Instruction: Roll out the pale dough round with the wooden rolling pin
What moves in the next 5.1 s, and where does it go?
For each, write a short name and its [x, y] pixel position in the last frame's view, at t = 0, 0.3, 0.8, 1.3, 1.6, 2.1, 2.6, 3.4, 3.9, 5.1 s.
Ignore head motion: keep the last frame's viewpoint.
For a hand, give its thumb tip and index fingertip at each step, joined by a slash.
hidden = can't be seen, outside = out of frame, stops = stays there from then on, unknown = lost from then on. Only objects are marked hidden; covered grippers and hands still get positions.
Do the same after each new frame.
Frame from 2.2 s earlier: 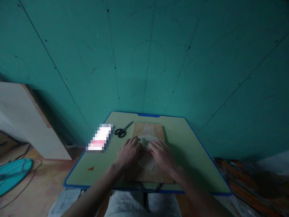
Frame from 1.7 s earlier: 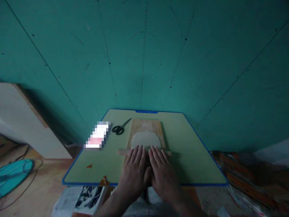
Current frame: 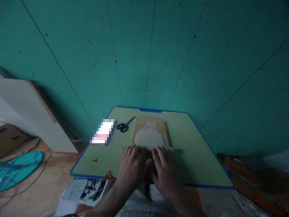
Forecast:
wooden rolling pin: [148, 151] [147, 146] [147, 141] [147, 141] [147, 139] [146, 133] [146, 129] [135, 123] [129, 125] [133, 131]
left hand: [147, 158]/[146, 153] [149, 151]/[146, 144] [148, 145]/[146, 139] [150, 148]/[147, 139] [154, 148]/[147, 136] [155, 135]/[146, 125] [153, 127]/[148, 120] [128, 131]/[128, 132] [124, 134]/[123, 134] [126, 139]/[126, 137]
right hand: [151, 165]/[151, 150] [151, 156]/[151, 142] [150, 146]/[150, 134] [152, 153]/[151, 140] [154, 149]/[151, 135] [151, 137]/[150, 126] [148, 125]/[148, 120] [149, 152]/[147, 143] [145, 157]/[145, 142] [140, 165]/[140, 148]

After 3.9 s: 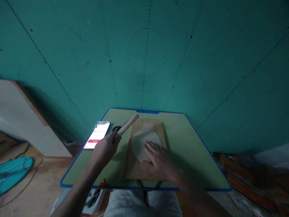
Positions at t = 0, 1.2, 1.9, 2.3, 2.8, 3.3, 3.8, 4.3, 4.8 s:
wooden rolling pin: [125, 128] [129, 135] [148, 138] [146, 143] [145, 143] [146, 148] [147, 152] [154, 147] [146, 149]
left hand: [120, 137]/[119, 138] [122, 143]/[122, 141] [143, 143]/[143, 143] [144, 127]/[143, 129] [142, 128]/[140, 126] [143, 137]/[141, 129] [143, 145]/[142, 137] [154, 125]/[149, 123] [148, 128]/[146, 122]
right hand: [142, 162]/[142, 146] [137, 171]/[137, 152] [152, 125]/[150, 126] [147, 127]/[146, 126] [148, 127]/[148, 125] [146, 138]/[147, 127] [146, 144]/[145, 134] [157, 155]/[155, 141] [142, 173]/[141, 150]

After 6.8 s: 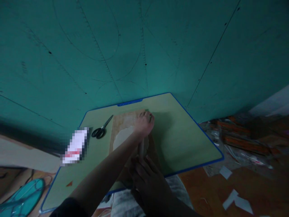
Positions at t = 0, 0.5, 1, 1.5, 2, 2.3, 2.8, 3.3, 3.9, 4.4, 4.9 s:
wooden rolling pin: [141, 149] [146, 149] [132, 161] [134, 154] [129, 148] [131, 147] [138, 150] [147, 149] [133, 146] [133, 146] [135, 147]
left hand: [152, 116]/[152, 116] [172, 123]/[170, 124] [132, 131]/[135, 132] [121, 146]/[119, 145] [120, 169]/[125, 156] [131, 172]/[129, 152] [140, 177]/[134, 154] [139, 180]/[150, 160] [117, 149]/[119, 143] [117, 146]/[120, 142] [114, 149]/[119, 145]
right hand: [132, 190]/[127, 168] [145, 185]/[142, 165] [142, 178]/[138, 177] [141, 157]/[140, 143] [128, 122]/[130, 118] [116, 123]/[123, 120] [132, 129]/[131, 123] [148, 132]/[144, 125] [145, 126]/[142, 127] [150, 130]/[150, 133] [154, 129]/[153, 132]

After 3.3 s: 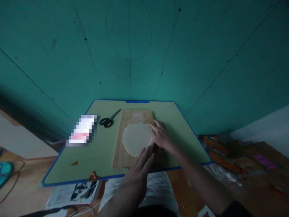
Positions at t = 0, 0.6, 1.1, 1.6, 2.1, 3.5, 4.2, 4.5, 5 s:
wooden rolling pin: [151, 145] [137, 140] [139, 140] stops
left hand: [140, 170]/[154, 153] [124, 139]/[124, 135] [124, 137]/[125, 134] [122, 138]/[124, 136] stops
right hand: [152, 130]/[149, 124] [151, 124]/[149, 125] [158, 128]/[156, 131] [162, 128]/[159, 130] [164, 127]/[163, 129] [164, 133]/[167, 130] [162, 133]/[167, 130] [162, 133]/[167, 131] [164, 134]/[170, 132]

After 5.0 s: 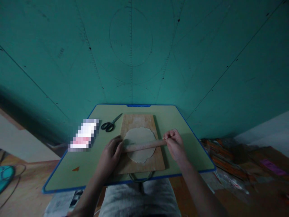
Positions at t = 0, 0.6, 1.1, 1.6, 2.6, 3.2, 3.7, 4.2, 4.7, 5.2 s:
wooden rolling pin: [142, 146] [142, 147] [142, 147] [142, 146] [142, 147] [136, 142] [130, 146] [140, 153] [141, 156] [148, 160]
left hand: [122, 144]/[124, 141] [122, 144]/[124, 141] [122, 144]/[124, 141] [122, 144]/[124, 141] [123, 144]/[125, 142] [119, 140]/[121, 138] [117, 164]/[120, 151] [134, 205]/[145, 186] outside/[149, 196] [151, 208]/[162, 200]
right hand: [166, 139]/[172, 137] [164, 138]/[171, 136] [165, 134]/[169, 134] [165, 136]/[169, 133] [167, 139]/[171, 133] [149, 129]/[146, 127] [135, 122]/[134, 122] [134, 128]/[130, 125] [132, 133]/[131, 126] [144, 136]/[138, 126]

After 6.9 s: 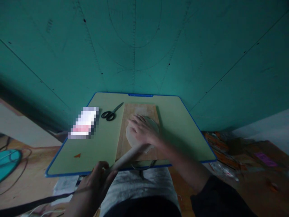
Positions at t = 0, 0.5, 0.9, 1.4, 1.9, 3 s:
wooden rolling pin: [129, 156] [130, 160] [126, 139] [124, 146] [128, 154] [175, 127]
left hand: [113, 171]/[108, 171] [116, 170]/[112, 170] [108, 147]/[106, 150] [104, 152]/[105, 161] [108, 163]/[107, 170] [132, 120]/[131, 120]
right hand: [130, 128]/[128, 122] [140, 134]/[135, 126] [133, 113]/[129, 111] [135, 127]/[132, 116] [142, 138]/[139, 126] [185, 139]/[183, 140]

